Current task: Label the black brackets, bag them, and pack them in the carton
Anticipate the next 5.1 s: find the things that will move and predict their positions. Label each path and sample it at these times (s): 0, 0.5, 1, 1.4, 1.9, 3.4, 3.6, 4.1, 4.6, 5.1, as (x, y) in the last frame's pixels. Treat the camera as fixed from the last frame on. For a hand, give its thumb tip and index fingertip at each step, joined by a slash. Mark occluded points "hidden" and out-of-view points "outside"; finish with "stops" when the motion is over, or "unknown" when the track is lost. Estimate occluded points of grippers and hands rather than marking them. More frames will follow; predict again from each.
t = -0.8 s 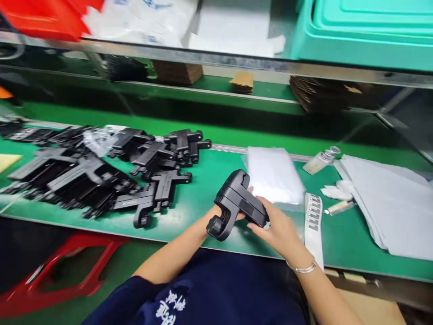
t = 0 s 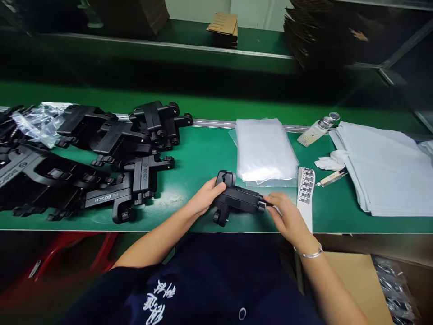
black plastic bracket: (237, 198) (251, 203) (246, 199) (236, 203) (235, 204) (242, 189) (237, 190) (239, 190) (228, 172) (253, 199)
left hand: (227, 186)/(229, 183) (234, 218)/(243, 201) (233, 215)/(230, 180) (221, 192)/(224, 181) (225, 218)/(225, 191) (227, 188)/(224, 173) (218, 179)/(222, 174) (221, 186)/(221, 172) (202, 159)/(218, 166) (250, 191)/(251, 167)
right hand: (269, 206)/(264, 197) (261, 210)/(267, 192) (261, 210)/(262, 198) (268, 215)/(265, 205) (270, 198)/(269, 215) (265, 186)/(261, 185) (260, 191)/(259, 187) (264, 189)/(262, 184) (241, 218)/(236, 205) (268, 189)/(254, 188)

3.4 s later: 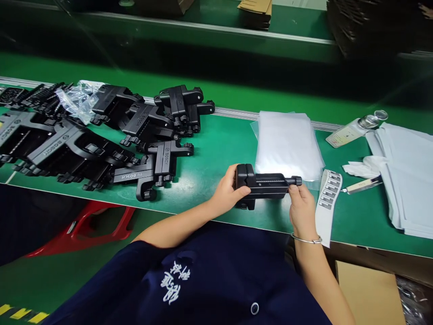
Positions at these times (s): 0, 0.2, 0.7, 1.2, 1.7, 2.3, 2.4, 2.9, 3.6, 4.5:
black plastic bracket: (262, 185) (257, 185) (259, 186) (249, 166) (275, 198) (276, 195) (270, 193) (245, 190) (251, 181) (251, 180)
barcode label strip: (327, 206) (327, 206) (327, 206) (327, 206) (327, 206) (327, 206) (327, 206) (327, 206) (328, 208) (333, 221)
left hand: (250, 183)/(245, 166) (241, 172)/(242, 167) (244, 179)/(243, 165) (225, 150)/(240, 159) (277, 189)/(278, 164) (251, 199)/(255, 160) (246, 181)/(256, 170) (247, 165)/(254, 180) (259, 174)/(257, 160) (345, 210)/(340, 208)
right hand: (289, 185)/(282, 183) (282, 189)/(280, 186) (288, 188)/(284, 183) (261, 215)/(258, 201) (291, 189)/(275, 186) (300, 212)/(297, 187) (299, 202)/(294, 187) (246, 210)/(261, 194) (329, 205)/(334, 208) (357, 215)/(350, 213)

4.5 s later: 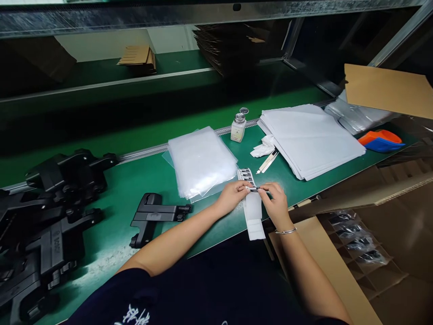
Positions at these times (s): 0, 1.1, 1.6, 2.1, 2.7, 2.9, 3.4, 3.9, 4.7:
black plastic bracket: (157, 214) (158, 221) (155, 222) (155, 222) (159, 220) (162, 219) (167, 224) (222, 199) (238, 194)
clear plastic bag: hidden hidden hidden hidden hidden hidden hidden (205, 175) (159, 207)
barcode label strip: (251, 204) (248, 194) stops
small barcode label: (254, 189) (172, 216) (172, 215) (171, 217) (176, 219) (177, 220) (181, 222) (235, 205) (251, 202)
left hand: (251, 190)/(252, 189) (158, 211)/(164, 200) (157, 211)/(164, 200) (157, 211)/(164, 200) (171, 237)/(178, 219) (174, 236)/(178, 218) (133, 201)/(146, 197) (197, 176)/(200, 179) (187, 247)/(195, 223)
right hand: (260, 189)/(259, 189) (175, 209)/(178, 214) (175, 209)/(179, 214) (174, 210)/(178, 214) (183, 215)/(178, 200) (185, 214)/(179, 201) (189, 222)/(185, 207) (238, 210)/(242, 195) (248, 206)/(256, 192)

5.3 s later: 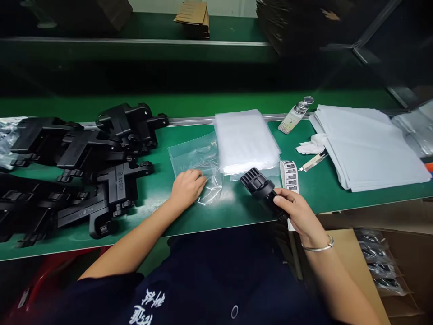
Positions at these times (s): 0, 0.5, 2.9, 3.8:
black plastic bracket: (264, 191) (234, 197) (204, 214) (283, 233)
clear plastic bag: (198, 165) (191, 174) (246, 216) (285, 231)
left hand: (205, 181)/(205, 182) (198, 189)/(199, 194) (210, 214)/(226, 192) (278, 241)/(293, 204)
right hand: (271, 196)/(267, 194) (244, 199)/(238, 204) (222, 206)/(208, 196) (283, 247)/(277, 220)

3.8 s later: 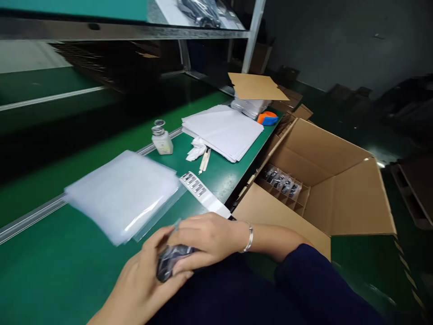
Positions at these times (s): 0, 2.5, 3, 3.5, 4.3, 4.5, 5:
black plastic bracket: hidden hidden (99, 287) (97, 283) (123, 267) (121, 269) (97, 300)
right hand: (166, 282)/(165, 254) (58, 321)/outside (138, 272)/(123, 257) (141, 239)/(142, 236) (149, 254)/(144, 230) (153, 254)/(145, 232) (152, 256)/(138, 244)

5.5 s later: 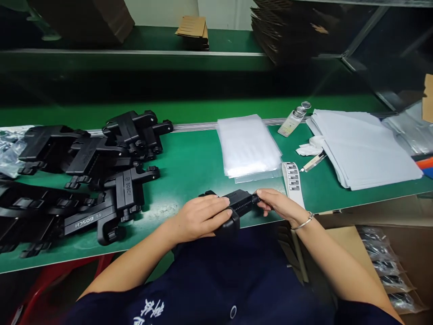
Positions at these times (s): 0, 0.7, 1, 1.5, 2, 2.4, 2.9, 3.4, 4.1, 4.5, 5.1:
black plastic bracket: (231, 207) (232, 189) (229, 184) (227, 184) (211, 166) (238, 188) (240, 197) (234, 196) (221, 200) (219, 190) (207, 182)
barcode label strip: (293, 183) (293, 183) (293, 183) (293, 183) (293, 183) (293, 183) (293, 183) (293, 183) (293, 183) (300, 199) (297, 198)
left hand: (220, 233)/(226, 215) (210, 176)/(217, 173) (208, 175)/(213, 168) (206, 184)/(207, 168) (183, 157)/(200, 162) (224, 191)/(227, 157) (226, 177)/(232, 167) (210, 207)/(209, 167) (213, 177)/(225, 187) (212, 170)/(217, 171) (276, 188)/(276, 176)
right hand: (255, 190)/(261, 203) (257, 186)/(255, 185) (255, 184)/(253, 183) (252, 182)/(251, 177) (227, 213)/(219, 198) (257, 175)/(249, 174) (252, 183)/(242, 184) (261, 202)/(257, 178) (229, 209)/(243, 197) (282, 180)/(280, 172) (301, 179)/(300, 188)

